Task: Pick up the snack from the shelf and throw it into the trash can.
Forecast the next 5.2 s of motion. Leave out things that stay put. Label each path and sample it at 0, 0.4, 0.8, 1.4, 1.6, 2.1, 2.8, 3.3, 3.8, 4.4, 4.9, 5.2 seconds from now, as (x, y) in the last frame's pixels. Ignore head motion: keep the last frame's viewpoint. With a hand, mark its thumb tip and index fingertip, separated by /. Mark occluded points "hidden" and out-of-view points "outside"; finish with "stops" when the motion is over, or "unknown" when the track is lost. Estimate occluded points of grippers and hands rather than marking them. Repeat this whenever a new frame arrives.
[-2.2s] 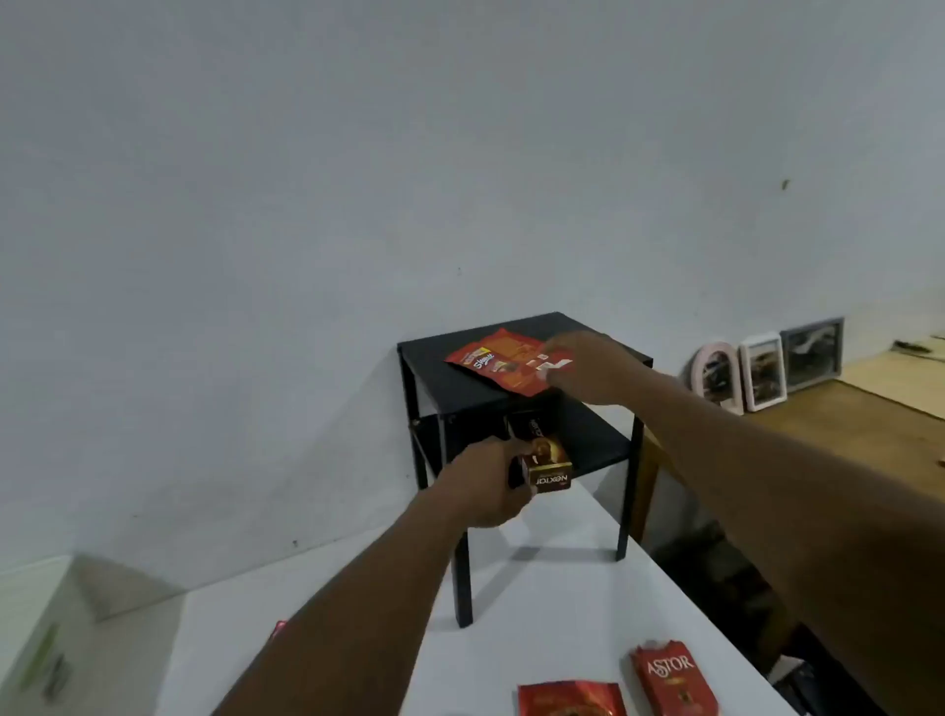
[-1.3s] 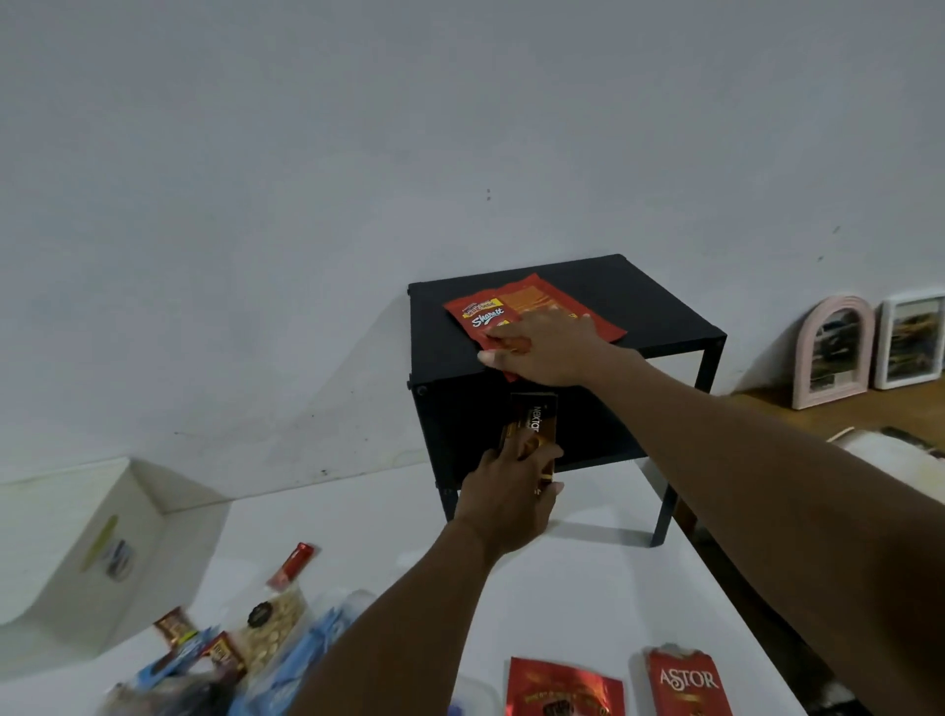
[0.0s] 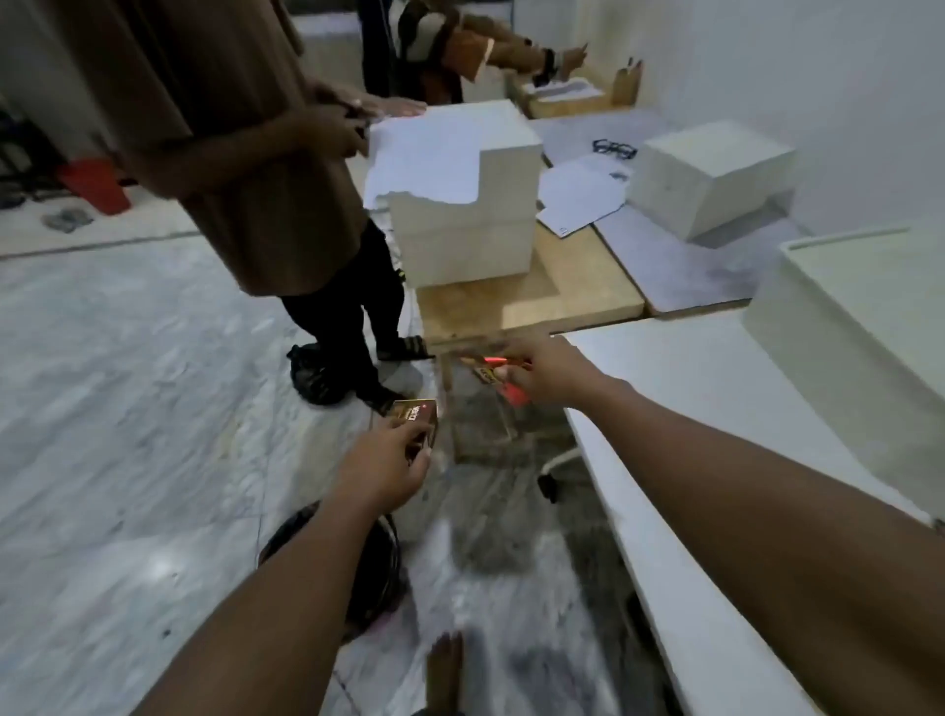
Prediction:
red Share It snack pouch: (498, 375) (352, 525) (337, 544) hidden hidden hidden hidden hidden hidden hidden hidden hidden
brown Nextar snack box: (415, 421) (309, 549) (316, 563) hidden hidden hidden hidden hidden hidden hidden hidden hidden
red Share It snack pouch with torn strip: outside outside outside outside outside outside outside outside outside outside (400, 517) (302, 600)
red Astor snack box: outside outside outside outside outside outside outside outside outside outside (504, 497) (391, 562)
left hand: (430, 449)/(433, 428) (324, 557)/(324, 543) (319, 577)/(312, 559) (482, 480)/(488, 458) (645, 515)/(654, 487) outside outside outside outside outside (427, 542)/(406, 490) (332, 613)/(308, 581)
right hand: (501, 372)/(495, 371) (360, 519)/(359, 526) (339, 531)/(344, 543) (521, 483)/(523, 477) (697, 537)/(694, 522) outside outside outside unknown

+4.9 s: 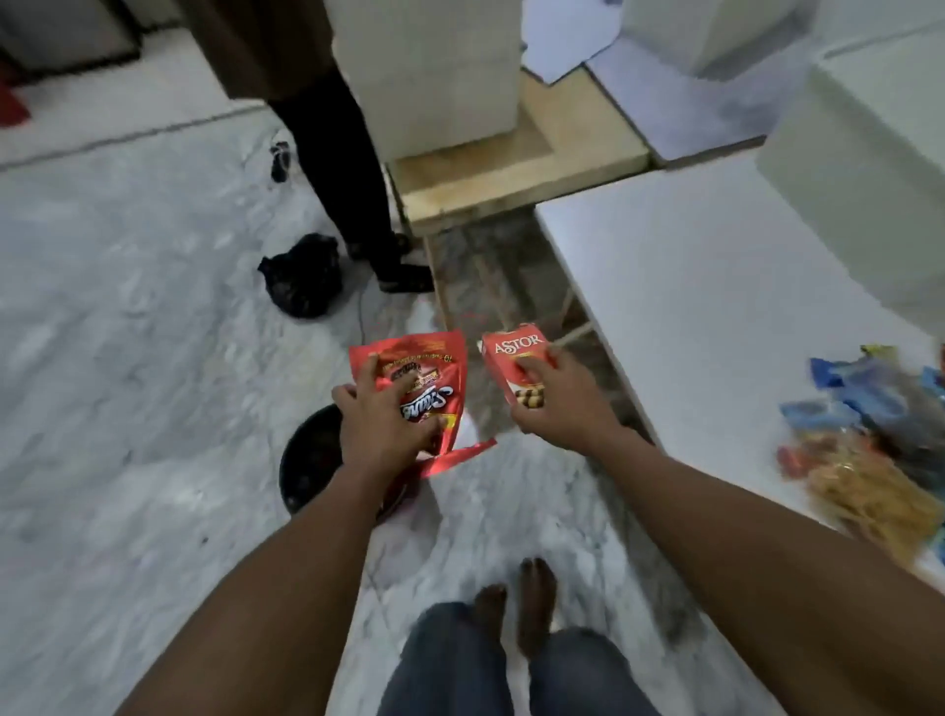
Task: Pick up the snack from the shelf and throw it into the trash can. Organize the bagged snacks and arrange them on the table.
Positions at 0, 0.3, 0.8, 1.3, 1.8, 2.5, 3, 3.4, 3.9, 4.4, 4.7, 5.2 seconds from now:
red Share It snack pouch with torn strip: (415, 396) (327, 490) (325, 472) (313, 423) hidden hidden hidden hidden hidden hidden hidden hidden
red Astor snack box: (520, 366) (397, 442) (355, 446) hidden hidden hidden hidden hidden hidden hidden hidden hidden
clear bag of orange snack sticks: hidden hidden hidden hidden hidden (836, 472) (816, 479) (843, 483) outside outside outside outside
left hand: (445, 417)/(416, 372) (359, 498)/(329, 475) (351, 481)/(327, 470) (405, 399)/(396, 384) (798, 406)/(787, 367) (836, 442)/(811, 411) (824, 430)/(806, 399) (846, 422)/(840, 415) outside outside outside outside
right hand: (508, 411)/(516, 367) (402, 476)/(403, 444) (352, 467)/(359, 452) (406, 383)/(414, 365) (835, 422)/(835, 400) (892, 489)/(900, 466) (885, 467)/(889, 446) (899, 457)/(895, 434) outside outside unknown

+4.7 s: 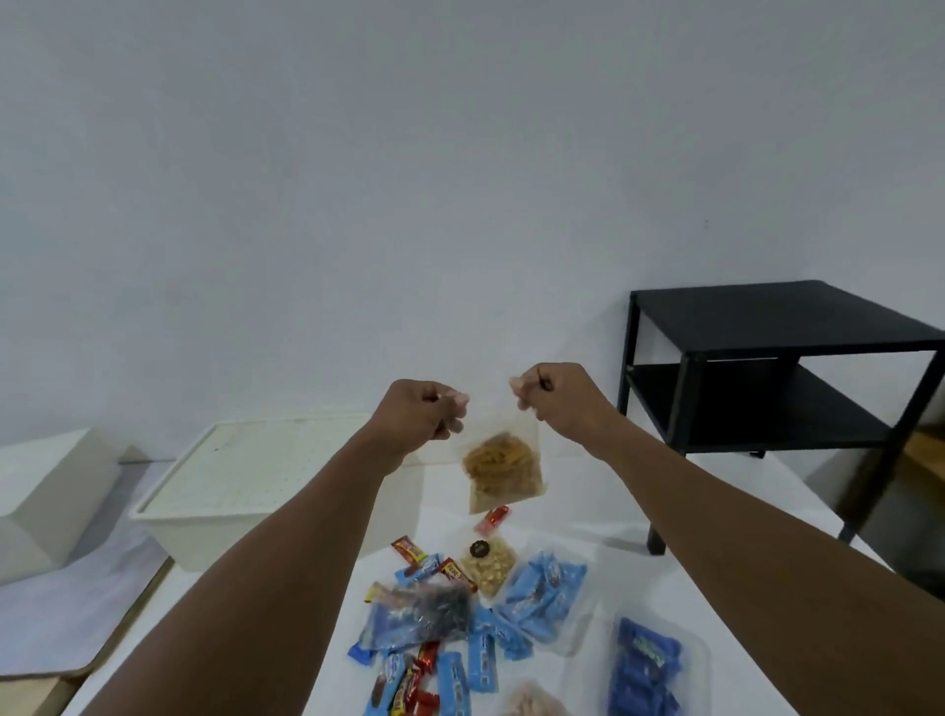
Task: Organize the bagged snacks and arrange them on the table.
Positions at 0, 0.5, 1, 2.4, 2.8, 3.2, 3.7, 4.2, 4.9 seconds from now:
clear bag of orange snack sticks: (501, 462) (474, 421) (460, 418) (477, 434) (479, 421) (541, 423) (536, 433) (480, 410) (512, 426)
left hand: (465, 397)/(462, 408) (433, 355)/(430, 362) (432, 348)/(429, 358) (458, 361)/(453, 377) (505, 350)/(492, 358) (563, 379)/(556, 375) (516, 367)/(503, 361) (464, 347)/(457, 357) (490, 379)/(486, 386)
right hand: (515, 377)/(519, 400) (484, 347)/(488, 359) (457, 345)/(464, 352) (472, 356)/(476, 368) (519, 331)/(514, 355) (548, 363)/(545, 362) (520, 354)/(525, 357) (495, 347)/(503, 356) (517, 376)/(521, 382)

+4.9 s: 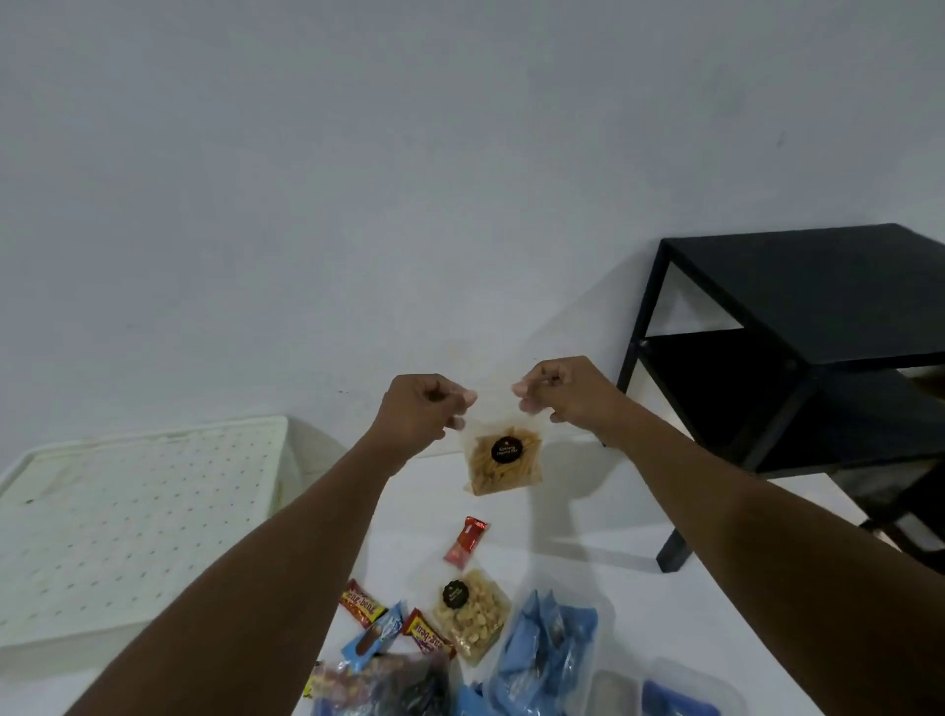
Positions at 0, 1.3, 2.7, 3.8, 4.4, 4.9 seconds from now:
clear bag of pale yellow snacks: (471, 613) (471, 613) (401, 528) (315, 506) (349, 506) (372, 519)
left hand: (472, 394)/(466, 404) (460, 516)/(441, 509) (361, 443)/(359, 454) (313, 379)/(311, 393) (347, 399)/(342, 411) (376, 409)/(369, 421)
right hand: (514, 388)/(519, 395) (498, 502)/(499, 503) (403, 434)/(419, 449) (359, 381)/(366, 390) (392, 377)/(406, 390) (406, 380)/(407, 390)

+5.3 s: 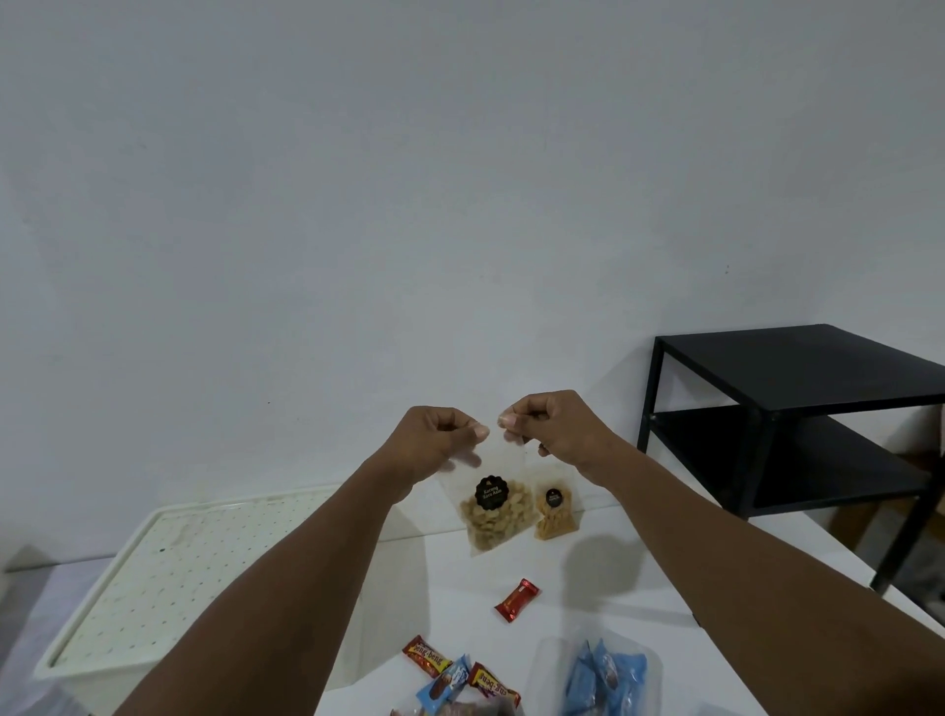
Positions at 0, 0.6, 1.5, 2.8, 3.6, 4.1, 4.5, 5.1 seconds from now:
clear bag of pale yellow snacks: (495, 506) (510, 510) (507, 499) (502, 513) (504, 528) stops
clear bag of dark snacks: outside outside outside outside outside outside outside (460, 625)
left hand: (489, 427)/(482, 439) (495, 441)/(495, 454) (494, 448)/(481, 470) (481, 489)/(485, 490) (482, 594)/(464, 589) outside outside (447, 587)/(459, 585)
right hand: (501, 418)/(501, 424) (504, 426)/(499, 429) (512, 424)/(508, 439) (523, 490)/(516, 485) (508, 583)/(504, 583) outside outside (480, 573)/(475, 563)

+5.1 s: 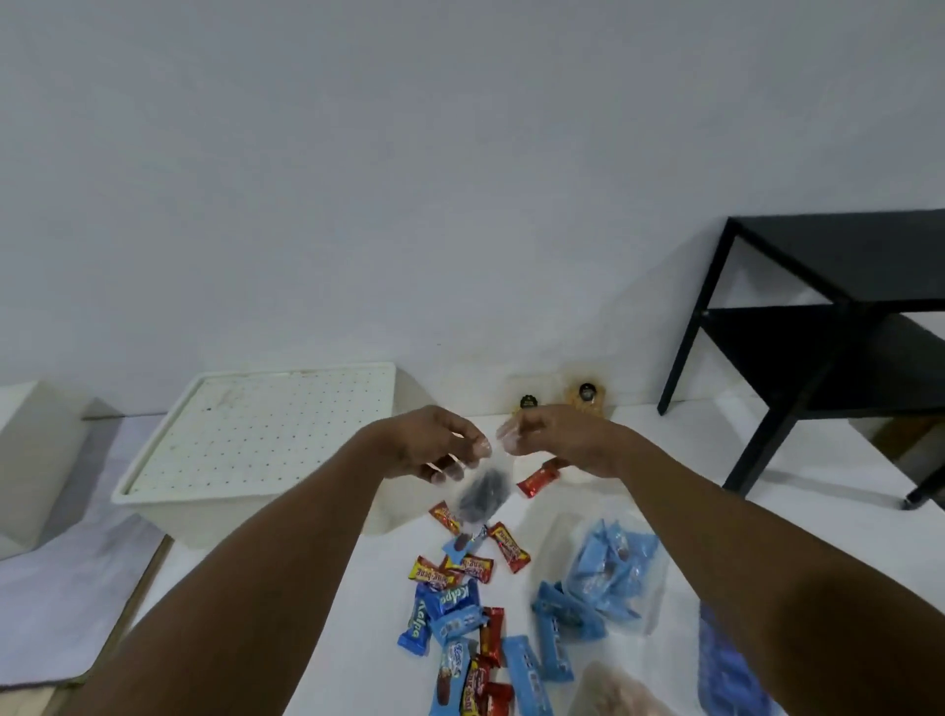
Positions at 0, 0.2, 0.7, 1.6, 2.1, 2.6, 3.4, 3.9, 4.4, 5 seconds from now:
clear bag of dark snacks: (483, 492) (508, 453) (511, 374) (509, 386) (520, 387) (523, 392) (492, 399) (490, 405) (480, 409) (479, 398)
left hand: (473, 458)/(484, 456) (481, 381)/(482, 382) (476, 286)/(467, 305) (475, 296)/(462, 305) (493, 294)/(487, 313) (496, 304)/(492, 320) (491, 300)/(488, 312) (479, 302)/(471, 315) (521, 313)/(512, 328) (495, 289)/(491, 308)
right hand: (506, 447)/(501, 438) (502, 379)/(517, 388) (531, 278)/(540, 297) (527, 287)/(531, 307) (532, 289)/(535, 302) (522, 298)/(525, 310) (532, 299)/(530, 313) (535, 301)/(528, 315) (513, 298)/(514, 319) (508, 314)/(514, 331)

